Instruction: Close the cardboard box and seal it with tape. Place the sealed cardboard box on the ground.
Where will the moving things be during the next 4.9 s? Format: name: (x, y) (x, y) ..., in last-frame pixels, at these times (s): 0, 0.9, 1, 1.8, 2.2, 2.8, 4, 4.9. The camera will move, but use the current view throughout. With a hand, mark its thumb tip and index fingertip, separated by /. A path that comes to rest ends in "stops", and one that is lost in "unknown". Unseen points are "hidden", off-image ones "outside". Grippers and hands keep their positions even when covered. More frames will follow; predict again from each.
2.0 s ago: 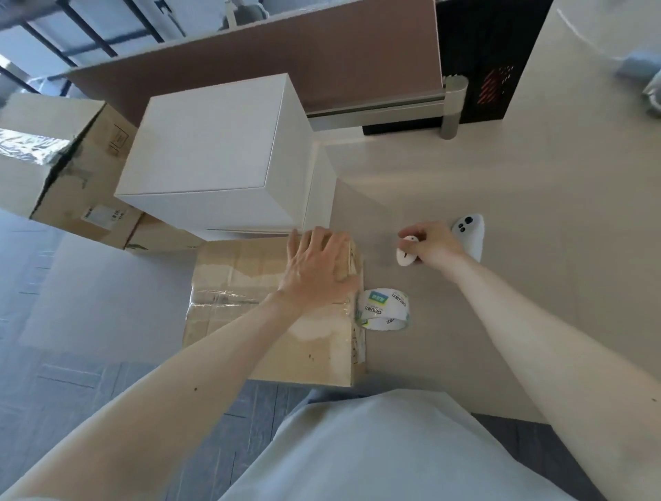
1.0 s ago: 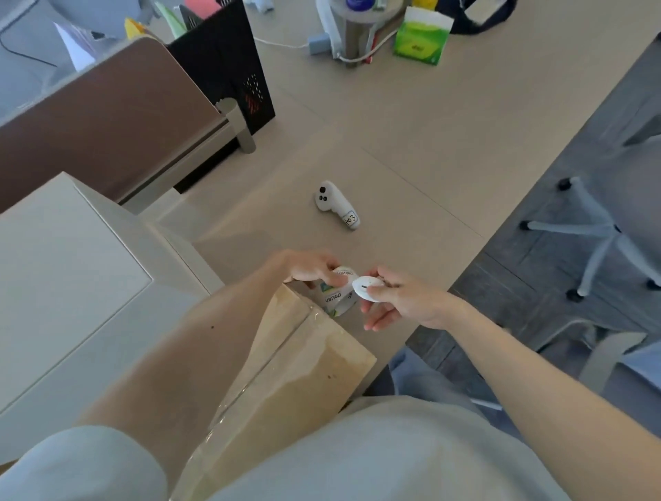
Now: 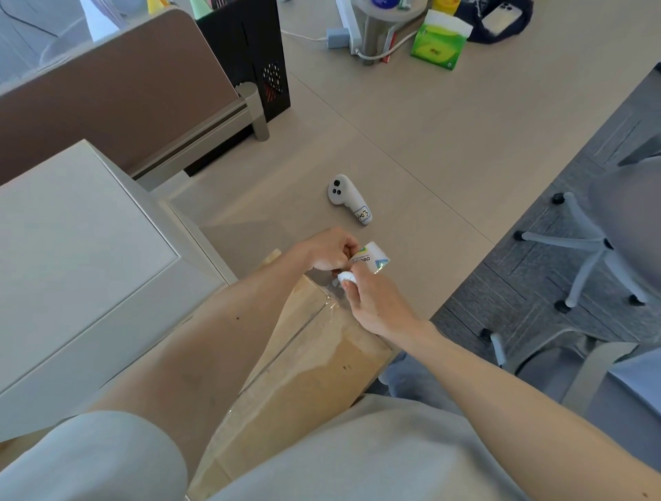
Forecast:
roll of clear packing tape: (369, 259) (365, 249) (368, 255) (372, 241) (383, 242) (384, 240) (383, 250) (383, 250)
small white oval cutter: (347, 279) (368, 308) (376, 303) (401, 279) (401, 279) (401, 279) hidden hidden
left hand: (339, 269)/(348, 269) (359, 268)/(351, 259) (358, 268)/(353, 261) (357, 257)/(360, 248) (366, 258)/(362, 243) (356, 263)/(346, 251) (242, 363)/(220, 361) (228, 431)/(204, 475)
right hand: (348, 278)/(352, 281) (367, 313)/(372, 310) (374, 305)/(383, 306) (394, 261)/(393, 231) (398, 246)/(382, 225) (395, 244)/(370, 229) (308, 340)/(280, 324) (304, 308)/(305, 282)

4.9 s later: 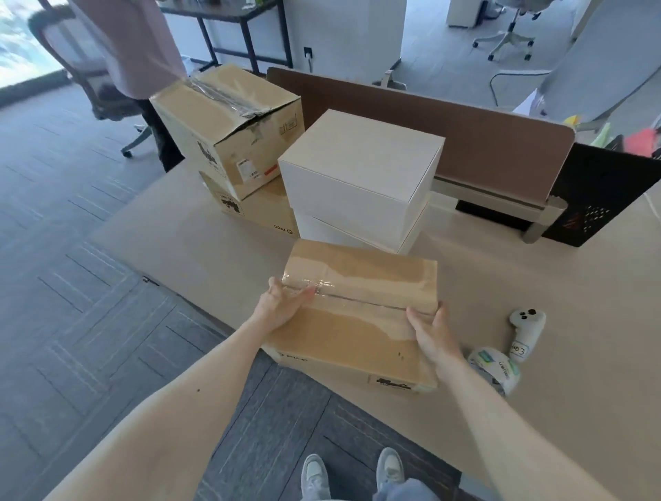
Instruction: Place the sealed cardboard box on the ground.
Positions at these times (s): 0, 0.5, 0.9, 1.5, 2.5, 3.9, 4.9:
plain taped cardboard box: (356, 313) (325, 329) (230, 309) (20, 309) outside (111, 157) (198, 238)
left hand: (312, 285)/(282, 287) (269, 313)/(235, 321) (155, 323)/(114, 333) outside outside (97, 146)/(98, 155) (190, 232)/(187, 232)
right hand: (408, 305)/(426, 304) (376, 298)/(386, 302) (291, 263)/(300, 256) (96, 251)/(114, 248) outside (141, 166)/(159, 173) (214, 246)/(223, 250)

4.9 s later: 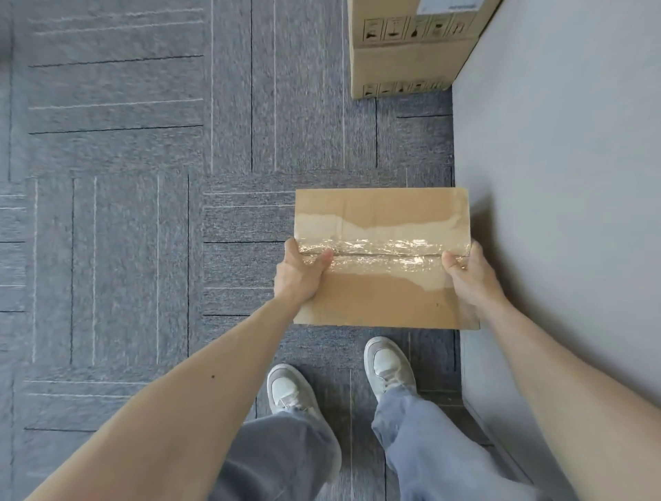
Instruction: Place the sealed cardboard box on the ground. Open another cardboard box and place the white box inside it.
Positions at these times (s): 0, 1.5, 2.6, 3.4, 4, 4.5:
plain taped cardboard box: (384, 257) (394, 274) (394, 274) hidden hidden hidden

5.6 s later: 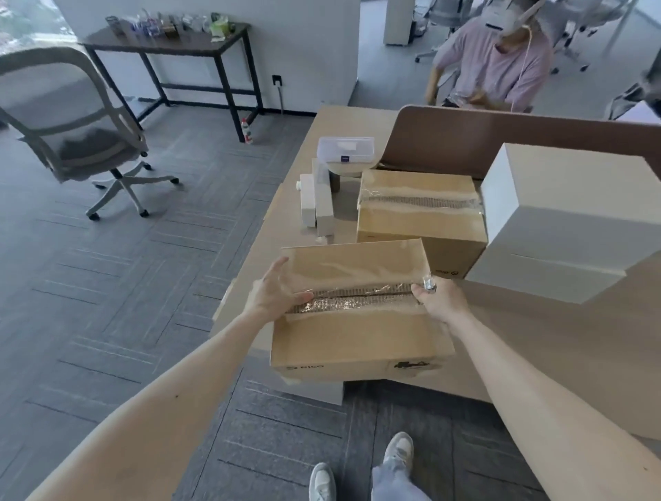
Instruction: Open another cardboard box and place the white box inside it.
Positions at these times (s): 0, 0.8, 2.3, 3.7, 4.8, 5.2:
PICO cardboard box with loose flaps: (356, 310) (422, 307) (413, 322) (411, 323) (370, 323) (369, 320)
left hand: (314, 295)/(287, 257) (385, 291)/(378, 252) (388, 222)/(370, 224) (409, 302)/(407, 287) (330, 294)/(319, 259) (298, 299)/(313, 254)
right hand: (412, 283)/(422, 281) (479, 291)/(489, 273) (456, 342)/(486, 322) (440, 319)/(438, 315) (441, 274)/(427, 248) (480, 272)/(485, 255)

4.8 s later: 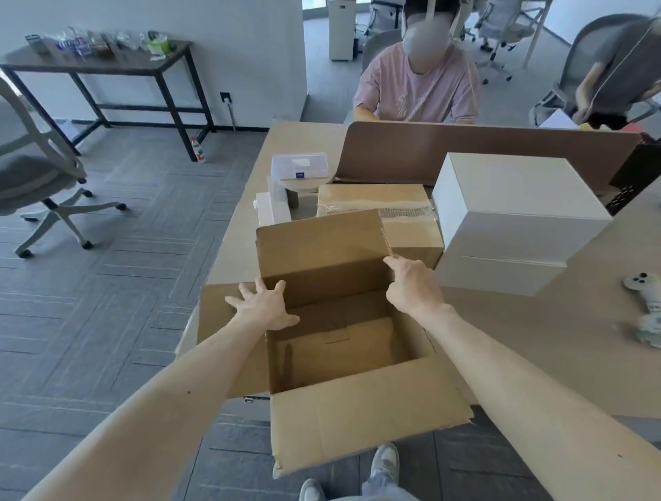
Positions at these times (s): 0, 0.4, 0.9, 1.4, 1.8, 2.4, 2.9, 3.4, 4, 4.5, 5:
PICO cardboard box with loose flaps: (341, 341) (340, 338) (343, 338) (362, 323) (361, 316) (357, 310) stops
white box: (516, 204) (516, 204) (516, 204) (516, 204) (516, 204) (505, 208) (501, 209) (516, 221) (452, 203) (379, 248) (384, 264)
left hand: (296, 317)/(282, 281) (263, 326)/(275, 277) (276, 316)/(281, 264) (297, 290)/(308, 246) (313, 276)/(312, 249) (472, 167)/(457, 190) (482, 182)/(484, 208) (514, 194)/(473, 204) (396, 195)/(379, 187) (313, 250)/(305, 241) (316, 268)/(313, 240)
right hand: (403, 285)/(388, 260) (439, 278)/(442, 261) (410, 316)/(418, 302) (442, 319)/(441, 323) (433, 293)/(447, 305) (585, 194)/(588, 199) (593, 213)/(582, 222) (618, 238)/(588, 237) (549, 237)/(527, 234) (451, 276)/(435, 273) (457, 296)/(439, 289)

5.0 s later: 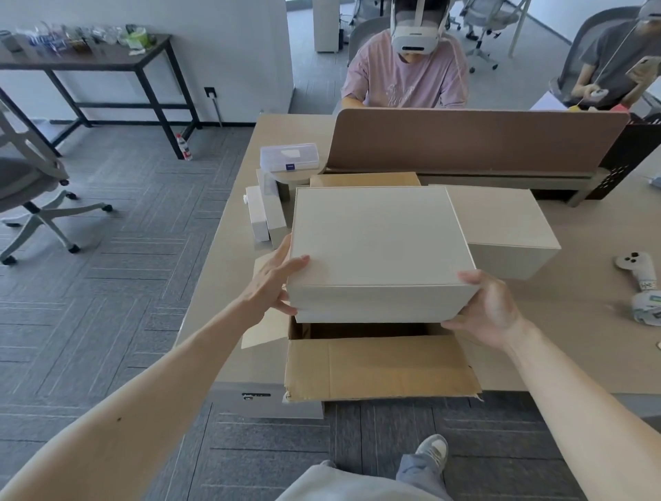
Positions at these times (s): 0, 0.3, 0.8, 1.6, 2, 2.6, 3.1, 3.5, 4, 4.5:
PICO cardboard box with loose flaps: (370, 343) (370, 343) (370, 343) (370, 343) (393, 284) (433, 278) (488, 278) (527, 265) (446, 273) (415, 255)
white box: (379, 253) (377, 264) (364, 285) (362, 294) stops
left hand: (311, 257)/(306, 229) (308, 271)/(306, 243) (304, 305)/(299, 277) (295, 302)/(275, 286) (287, 299)/(243, 283) (299, 276)/(300, 237) (346, 291)/(343, 248) (358, 298)/(345, 269) (315, 289)/(315, 274) (324, 262)/(310, 249)
right hand: (456, 280)/(437, 275) (453, 290)/(435, 286) (433, 311)/(427, 282) (452, 302)/(447, 295) (456, 317)/(482, 313) (456, 294)/(466, 295) (468, 284)/(469, 294) (491, 269)/(486, 267) (443, 306)/(424, 291) (442, 345)/(434, 321)

